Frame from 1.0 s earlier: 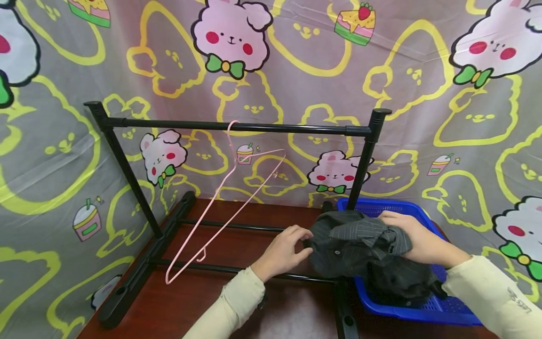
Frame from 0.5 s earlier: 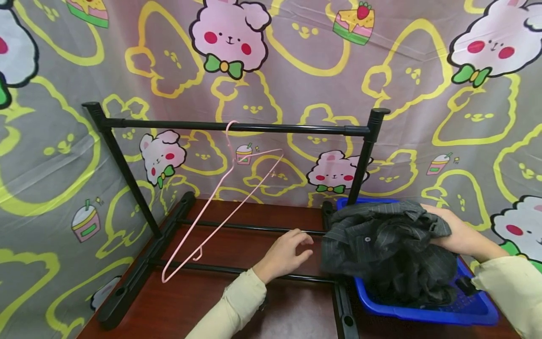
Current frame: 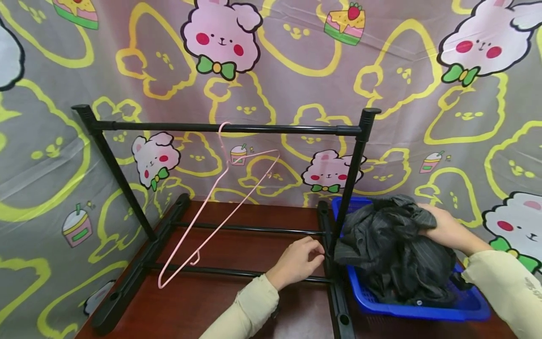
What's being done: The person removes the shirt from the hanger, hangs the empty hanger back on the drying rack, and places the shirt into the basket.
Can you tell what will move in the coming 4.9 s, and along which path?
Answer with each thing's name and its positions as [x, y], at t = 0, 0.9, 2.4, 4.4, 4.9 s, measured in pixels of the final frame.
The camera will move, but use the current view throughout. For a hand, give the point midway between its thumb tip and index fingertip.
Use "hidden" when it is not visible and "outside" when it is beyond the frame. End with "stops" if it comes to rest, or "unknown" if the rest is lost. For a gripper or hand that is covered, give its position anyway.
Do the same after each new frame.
dark gray shirt: hidden [396, 254] [385, 261] [384, 262] [379, 261]
left hand: [324, 257] [352, 271] [351, 274] stops

